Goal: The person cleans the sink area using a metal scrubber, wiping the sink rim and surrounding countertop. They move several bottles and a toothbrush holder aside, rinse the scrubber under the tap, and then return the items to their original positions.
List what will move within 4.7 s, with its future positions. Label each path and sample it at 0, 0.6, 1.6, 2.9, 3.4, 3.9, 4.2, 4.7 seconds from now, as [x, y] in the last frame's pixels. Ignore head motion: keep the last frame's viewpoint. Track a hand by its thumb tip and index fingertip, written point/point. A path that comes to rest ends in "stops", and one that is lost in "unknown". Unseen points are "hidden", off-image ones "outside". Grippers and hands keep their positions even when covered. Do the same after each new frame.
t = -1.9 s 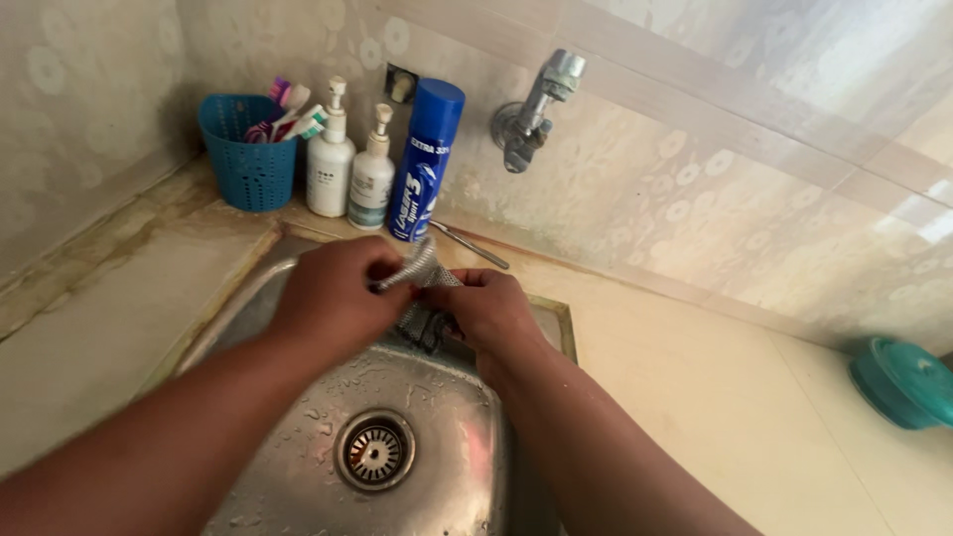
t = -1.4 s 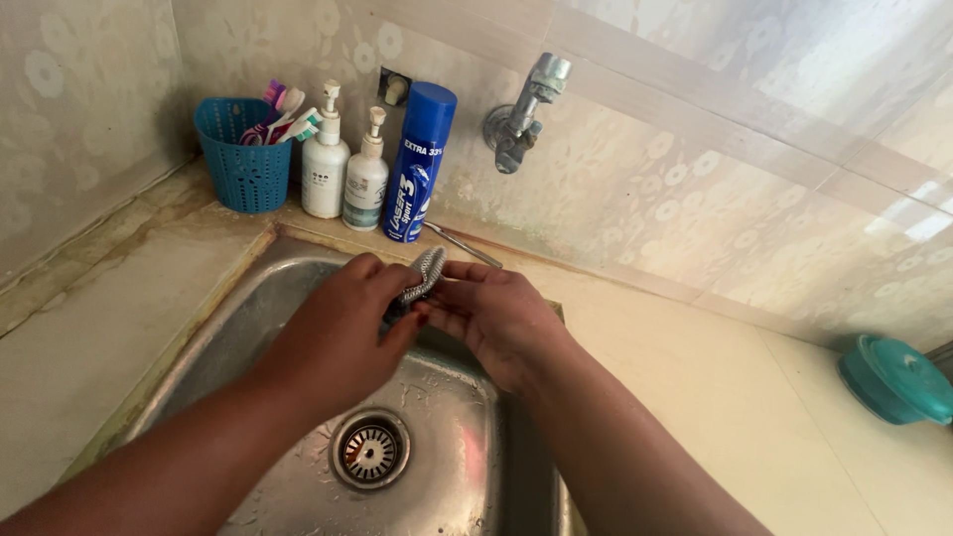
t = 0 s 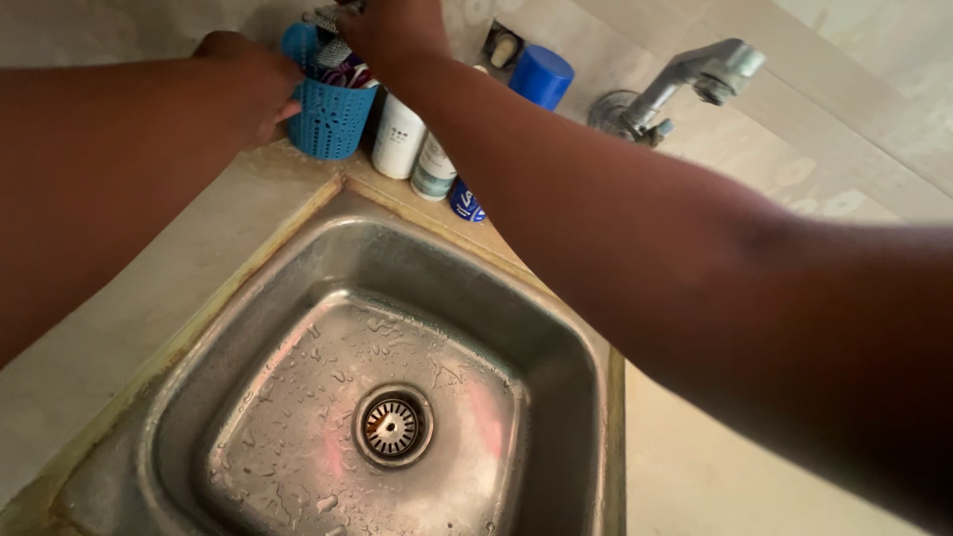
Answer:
red toothbrush: hidden hidden [386, 69] [387, 101] [470, 378] [534, 376] [490, 390] [477, 385]
red Colgate toothpaste tube: hidden hidden hidden [405, 118] [469, 357] [464, 352] [462, 350] [450, 370]
white toothbrush: hidden hidden hidden hidden [486, 407] [457, 371] [432, 360] [422, 391]
orange toothbrush: hidden hidden hidden [348, 105] [388, 297] [414, 271] [372, 285] [380, 297]
pink and purple toothbrush: [432, 71] [432, 71] [395, 49] [455, 133] outside hidden hidden hidden
left hand: [275, 86]/[258, 75] [285, 115]/[273, 94] [387, 99]/[351, 69] [343, 26]/[340, 52] [389, 251]/[388, 262] [430, 212]/[435, 244] [367, 230]/[380, 225] [391, 230]/[407, 245]
right hand: [335, 16]/outside [307, 74]/[300, 64] [441, 211]/[430, 200] [500, 146]/[479, 160] [424, 384]/[436, 348] [411, 320]/[401, 321] [456, 304]/[438, 292] [442, 308]/[440, 304]

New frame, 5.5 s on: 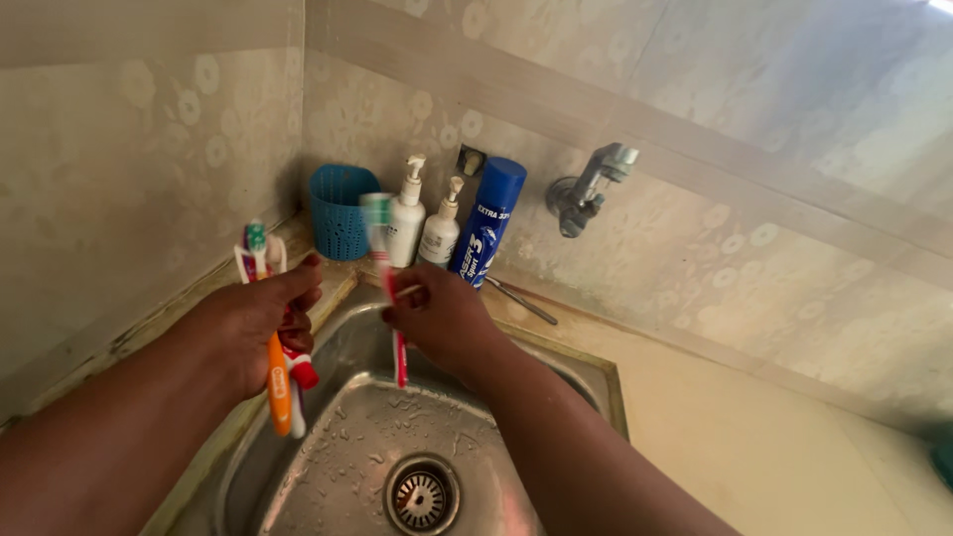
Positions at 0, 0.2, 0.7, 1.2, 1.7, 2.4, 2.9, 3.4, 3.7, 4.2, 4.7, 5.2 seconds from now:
thin metal tool: [521, 301] [521, 301] [521, 301] [521, 301] [521, 301] [512, 293] [513, 316] [383, 232] [363, 172] [327, 185] stops
red toothbrush: [392, 295] [330, 268] [355, 193] [367, 141] [357, 301] [356, 385] [351, 400] [298, 404] [284, 393] [360, 364] [434, 375] [530, 301]
red Colgate toothpaste tube: [292, 351] [279, 328] [291, 222] hidden hidden [327, 403] [321, 416] [267, 425] [256, 413] [342, 392] [351, 405] [346, 419]
white toothbrush: [290, 372] hidden hidden hidden [312, 361] [329, 443] [328, 463] [280, 484] [268, 475] [341, 451] [346, 449] [337, 432]
orange toothbrush: [272, 339] [265, 316] [289, 197] [301, 184] [310, 303] [301, 387] [296, 402] [234, 413] [219, 404] [313, 385] [328, 404] [323, 420]
pink and purple toothbrush: [310, 284] [294, 266] [263, 229] [281, 270] [301, 317] [309, 414] [307, 428] [247, 446] [235, 432] [317, 409] [327, 415] [324, 431]
left hand: [309, 275]/[316, 278] [320, 253]/[319, 258] [337, 171]/[324, 171] [329, 149]/[318, 160] [327, 241]/[329, 267] [322, 338]/[328, 350] [319, 354]/[326, 368] [257, 363]/[268, 376] [245, 351]/[255, 364] [341, 339]/[348, 348] [357, 353]/[368, 362] [351, 364]/[361, 374]
right hand: [384, 319]/[395, 289] [346, 301]/[350, 275] [369, 258]/[388, 228] [382, 319]/[394, 296] [479, 359]/[476, 352] [517, 311]/[518, 292] [523, 332]/[527, 331] [420, 228]/[421, 230] [370, 157]/[386, 153] [370, 377]/[368, 365] [435, 371]/[424, 369] [541, 299]/[542, 301]

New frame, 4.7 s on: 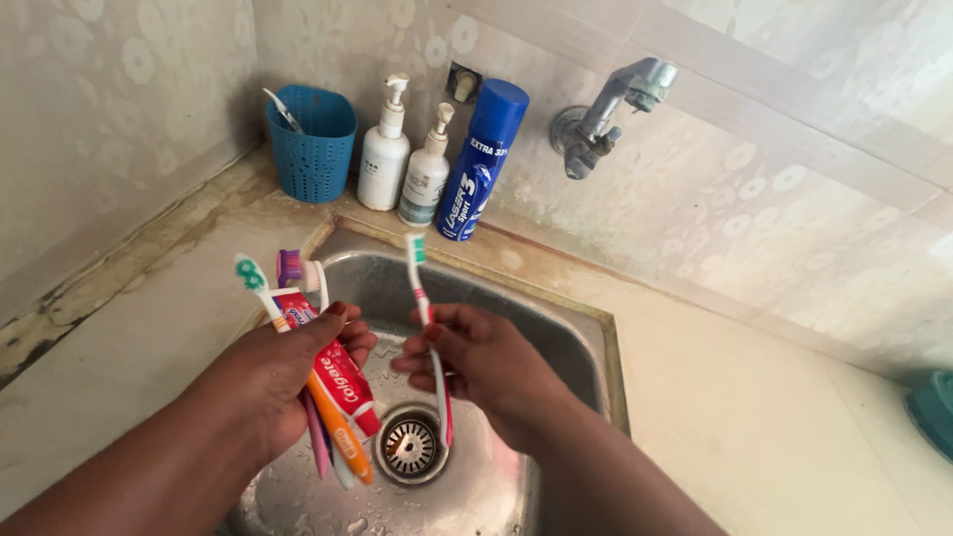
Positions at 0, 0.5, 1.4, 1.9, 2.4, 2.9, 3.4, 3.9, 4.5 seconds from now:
red toothbrush: [430, 337] [522, 246] [523, 239] [524, 239] [550, 246] stops
red Colgate toothpaste tube: [334, 369] [330, 382] [375, 343] [357, 361] [426, 352] [481, 385] [544, 267] [516, 245] [549, 257]
white toothbrush: [331, 417] [320, 398] [369, 377] [353, 394] [417, 381] [440, 394] [400, 390] [404, 382] [404, 369]
orange toothbrush: [307, 369] [301, 387] [345, 342] [327, 365] [388, 338] [397, 348] [368, 383] [372, 368] [375, 348]
pink and purple toothbrush: [307, 381] [304, 399] [347, 359] [332, 383] [393, 356] [402, 358] [369, 389] [373, 377] [388, 358]
left hand: [337, 310]/[350, 320] [330, 323]/[343, 334] [367, 293]/[381, 305] [352, 311]/[367, 324] [409, 295]/[428, 299] [417, 293]/[428, 302] [388, 326]/[402, 336] [387, 321]/[403, 330] [392, 311]/[412, 321]
right hand: [429, 330]/[415, 326] [533, 244]/[535, 246] [537, 246]/[533, 242] [539, 246]/[540, 246] [447, 317]/[436, 322] [467, 371]/[464, 365] [530, 261]/[525, 264] [524, 246]/[513, 245] [440, 325]/[423, 356]

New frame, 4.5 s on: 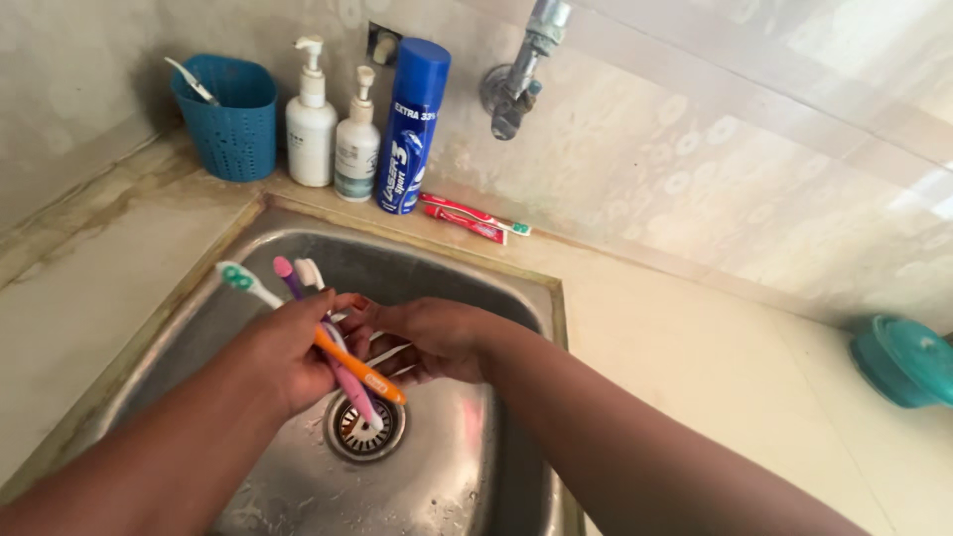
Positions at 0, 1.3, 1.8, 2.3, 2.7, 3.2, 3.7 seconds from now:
white toothbrush: [337, 350] [382, 348] [378, 379] [491, 241] [472, 239] stops
orange toothbrush: [314, 333] [341, 357] [337, 378] [254, 363] [289, 377] [303, 366] [341, 368]
pink and purple toothbrush: [329, 342] [357, 356] [355, 379] [273, 368] [305, 383] [324, 371] [364, 378]
left hand: [331, 294]/[353, 305] [374, 316]/[383, 316] [386, 343]/[399, 348] [282, 323]/[302, 323] [316, 333]/[336, 334] [333, 328]/[350, 331] [391, 349]/[399, 355]
right hand: [372, 304]/[359, 337] [410, 324]/[401, 320] [436, 299]/[425, 289] [550, 255]/[550, 249] [525, 263]/[531, 257] [523, 260]/[539, 246] [427, 312]/[416, 271]

